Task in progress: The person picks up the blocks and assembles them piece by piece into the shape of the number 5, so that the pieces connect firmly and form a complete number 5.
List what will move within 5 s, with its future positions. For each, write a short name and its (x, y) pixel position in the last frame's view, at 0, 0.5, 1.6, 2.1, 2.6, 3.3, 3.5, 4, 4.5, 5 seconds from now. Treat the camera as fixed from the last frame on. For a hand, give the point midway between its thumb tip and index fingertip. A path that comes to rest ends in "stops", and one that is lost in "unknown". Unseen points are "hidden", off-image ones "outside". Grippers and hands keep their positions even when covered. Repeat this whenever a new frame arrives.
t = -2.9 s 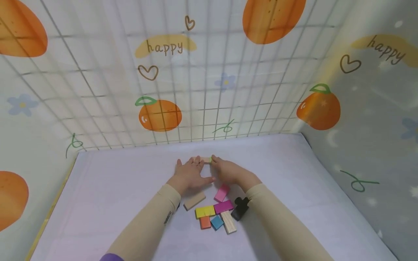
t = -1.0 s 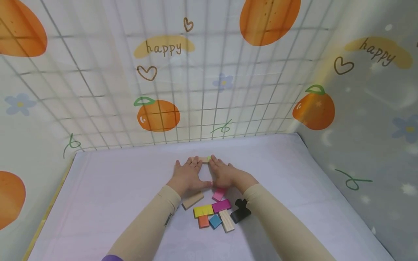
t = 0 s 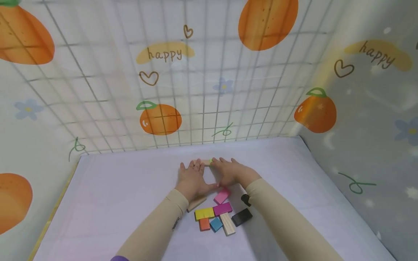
green square block: hidden hidden (184, 172) (184, 171) (175, 195) (174, 207) (173, 211) (173, 219) stops
plain wooden long block: (197, 203) (197, 203) (197, 203) (197, 203) (197, 203) (187, 202) (188, 204) (182, 210) stops
pink rectangular block: (222, 196) (222, 196) (222, 196) (222, 196) (216, 196) (196, 182) (187, 181) (186, 180) (183, 169) (184, 167)

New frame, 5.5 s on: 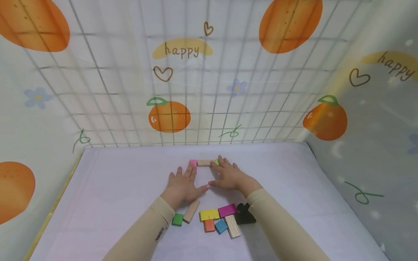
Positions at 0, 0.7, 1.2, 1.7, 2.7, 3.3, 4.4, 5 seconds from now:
yellow rectangular block: (209, 215) (209, 215) (209, 215) (209, 215) (213, 214) (196, 199) (195, 187) (194, 182)
left hand: (215, 174) (215, 173) (215, 173) (217, 172) (228, 228) (213, 215) (216, 207) (217, 197)

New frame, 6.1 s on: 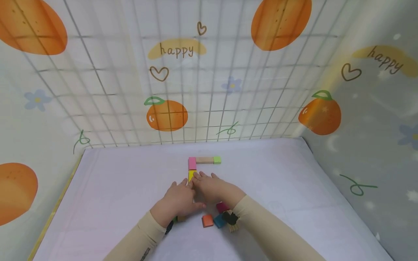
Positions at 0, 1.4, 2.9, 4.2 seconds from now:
plain wooden long block: hidden (181, 205) (205, 200) (207, 186)
left hand: (215, 194) (204, 223) (218, 227) (225, 204)
right hand: (210, 188) (224, 198) (220, 204) (225, 188)

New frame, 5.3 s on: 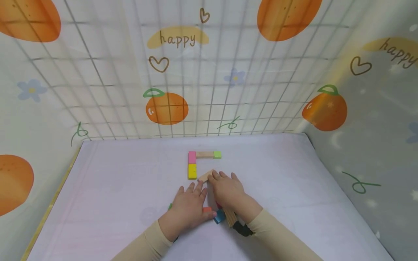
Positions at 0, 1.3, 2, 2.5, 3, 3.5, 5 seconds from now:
orange square block: (207, 211) (207, 211) (207, 213) (210, 194) (223, 177) (222, 173) (221, 172)
right hand: (226, 182) (228, 183) (228, 213) (225, 199) (235, 184) (236, 179) (241, 189)

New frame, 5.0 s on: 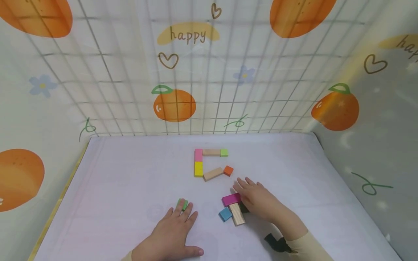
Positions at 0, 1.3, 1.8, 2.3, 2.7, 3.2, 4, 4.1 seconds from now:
magenta rectangular block: (231, 199) (241, 184) (238, 181) (239, 182) (237, 184) stops
right hand: (248, 188) (258, 190) (251, 191) (249, 188) (249, 185) (247, 187) (249, 186) (252, 187)

